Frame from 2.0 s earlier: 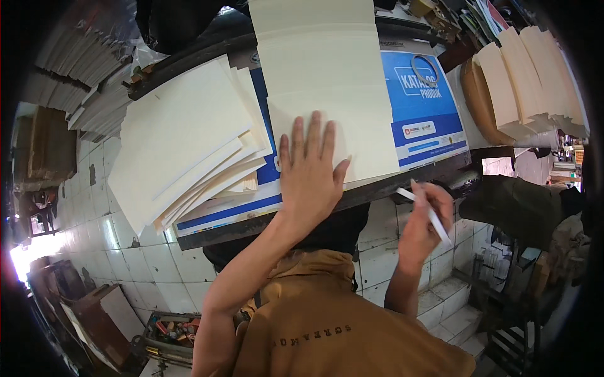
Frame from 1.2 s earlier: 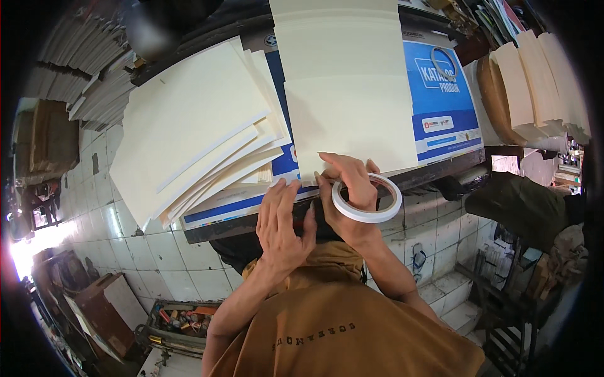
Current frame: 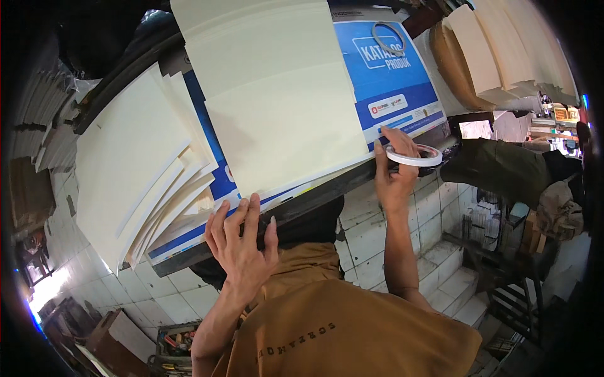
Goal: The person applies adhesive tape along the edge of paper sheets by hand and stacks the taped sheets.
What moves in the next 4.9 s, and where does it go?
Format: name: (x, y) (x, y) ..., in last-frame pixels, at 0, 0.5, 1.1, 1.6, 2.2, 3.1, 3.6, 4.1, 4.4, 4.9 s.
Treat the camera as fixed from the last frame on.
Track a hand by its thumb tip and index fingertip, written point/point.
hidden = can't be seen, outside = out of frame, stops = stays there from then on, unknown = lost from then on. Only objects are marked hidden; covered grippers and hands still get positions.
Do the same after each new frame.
white adhesive tape roll: (414, 155) (411, 161) (399, 177) (443, 220) (436, 212) (305, 186) (300, 186) (428, 152) (411, 147) (406, 147)
cream paper sheet: (286, 132) (292, 122) (279, 128) (305, 159) (130, 165) stops
cream paper sheet: hidden hidden hidden (271, 67) (271, 67) (271, 67) (271, 67) (280, 120) stops
left hand: (266, 225)/(256, 195) (274, 219)/(253, 184) (342, 177)/(317, 139) (337, 207)/(349, 175) (215, 152)/(185, 117) (259, 226)/(229, 199) (264, 225)/(235, 194) (267, 224)/(243, 187) stops
right hand: (378, 145)/(384, 129) (373, 151)/(377, 136) (359, 175)/(365, 162) (428, 202)/(433, 195) (417, 189)/(425, 182) (255, 182)/(249, 167) (253, 183)/(247, 169) (387, 137)/(396, 119) (373, 137)/(380, 120) (369, 139)/(372, 121)

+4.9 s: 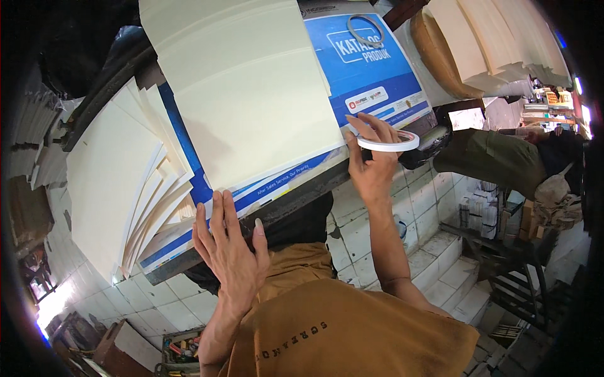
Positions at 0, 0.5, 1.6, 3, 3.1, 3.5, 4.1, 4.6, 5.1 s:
white adhesive tape roll: (389, 140) (376, 169) (418, 220) (301, 210) (300, 211) (308, 203) (408, 169) (402, 169) (394, 179)
cream paper sheet: (259, 123) (252, 122) (52, 157) (116, 185) stops
left hand: (250, 227)/(224, 192) (308, 171)/(290, 132) (97, 245)/(72, 212) (253, 235)/(225, 211) (253, 235)/(225, 212) (263, 236)/(239, 205) (261, 236)/(243, 204) (259, 238)/(241, 204) (270, 221)/(243, 182)
right hand: (349, 135)/(351, 117) (334, 164)/(338, 147) (405, 193)/(410, 182) (254, 203)/(249, 181) (252, 206)/(248, 182) (262, 203)/(263, 179) (371, 157)/(375, 140) (365, 158)/(368, 142) (353, 163)/(357, 151)

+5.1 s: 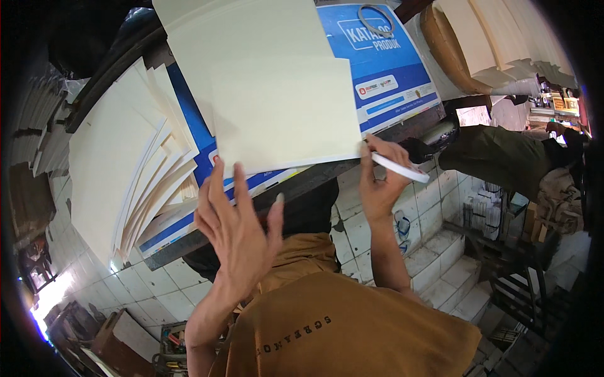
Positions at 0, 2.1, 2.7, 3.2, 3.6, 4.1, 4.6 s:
white adhesive tape roll: (401, 168) (421, 203) (304, 180) (292, 181) (341, 176) (407, 159) (402, 160)
cream paper sheet: (286, 115) (111, 171) stops
cream paper sheet: (255, 47) (245, 59) (274, 125) stops
left hand: (274, 206)/(249, 164) (280, 91)/(252, 52) (242, 225)/(218, 197) (250, 228)/(220, 200) (261, 224)/(233, 191) (259, 225)/(237, 191) (254, 227)/(233, 192)
right hand: (361, 150)/(365, 138) (401, 184)/(411, 170) (252, 191)/(247, 179) (245, 190)/(240, 183) (294, 173)/(299, 152) (369, 150)/(375, 133) (363, 150)/(365, 133)

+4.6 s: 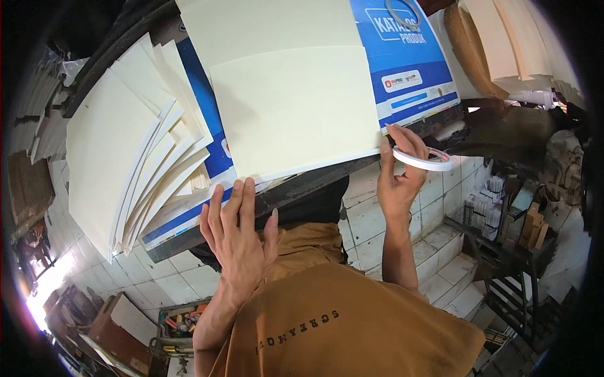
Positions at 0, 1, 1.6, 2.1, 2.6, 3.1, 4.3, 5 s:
white adhesive tape roll: (423, 158) (414, 167) (433, 217) (457, 195) (451, 192) (376, 170) (358, 159) (419, 129)
cream paper sheet: (296, 113) (276, 108) (274, 103) (20, 203) (113, 159) stops
cream paper sheet: hidden hidden hidden (265, 34) (265, 34) (265, 34) (265, 34) (288, 104)
left hand: (266, 217)/(247, 180) (350, 152)/(323, 117) (354, 156)/(328, 121) (77, 227)/(56, 211) (307, 88)/(277, 33) (291, 192)/(262, 146) (269, 209)/(238, 177) (264, 212)/(244, 175)
right hand: (384, 144)/(389, 127) (377, 150)/(384, 140) (400, 190)/(407, 182) (457, 189)/(460, 172) (441, 178)/(442, 162) (314, 162)/(316, 144) (300, 156)/(304, 127) (375, 122)/(381, 104)

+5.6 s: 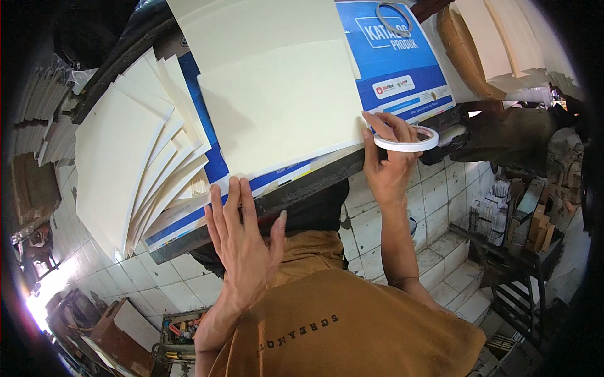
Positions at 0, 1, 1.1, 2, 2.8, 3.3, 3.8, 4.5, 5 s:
white adhesive tape roll: (406, 139) (422, 194) (456, 228) (462, 193) (416, 169) (418, 176) (319, 185) (314, 183) (330, 164)
cream paper sheet: (280, 111) (274, 110) (274, 110) (120, 166) stops
cream paper sheet: hidden hidden hidden (265, 51) (265, 51) (279, 113) stops
left hand: (271, 217)/(242, 178) (344, 157)/(323, 115) (346, 159)/(324, 116) (174, 161)/(156, 138) (327, 105)/(299, 62) (310, 118)/(291, 79) (256, 222)/(230, 191) (268, 224)/(238, 193) (273, 224)/(240, 190)
right hand: (365, 133)/(367, 115) (380, 181)/(383, 169) (421, 213)/(426, 202) (453, 182)/(455, 168) (376, 145)/(382, 132) (384, 155)/(390, 144) (262, 177)/(254, 166) (264, 172)/(255, 161) (280, 173)/(283, 153)

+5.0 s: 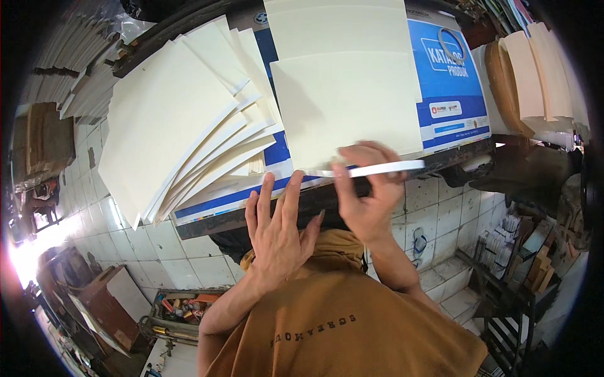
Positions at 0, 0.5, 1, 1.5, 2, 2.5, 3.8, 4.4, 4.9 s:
white adhesive tape roll: (387, 169) (462, 161) (454, 156) (449, 157) (445, 178) (441, 180) (476, 217) (481, 203) (477, 210)
cream paper sheet: (346, 111) (346, 111) (345, 110) (344, 107) (336, 104) (338, 104) (164, 131) stops
left hand: (312, 217)/(293, 178) (313, 215)/(298, 174) (309, 216)/(298, 175) (316, 213)/(297, 169) (381, 165)/(380, 124) (387, 170)/(379, 124) (297, 104)/(297, 56) (442, 374)/(474, 362) (416, 220)/(426, 163)
right hand: (337, 168)/(346, 150) (431, 144)/(441, 131) (420, 144)/(426, 130) (415, 146)/(419, 132) (410, 168)/(420, 156) (404, 172)/(409, 161) (467, 197)/(472, 188) (475, 181)/(480, 172) (470, 188)/(474, 179)

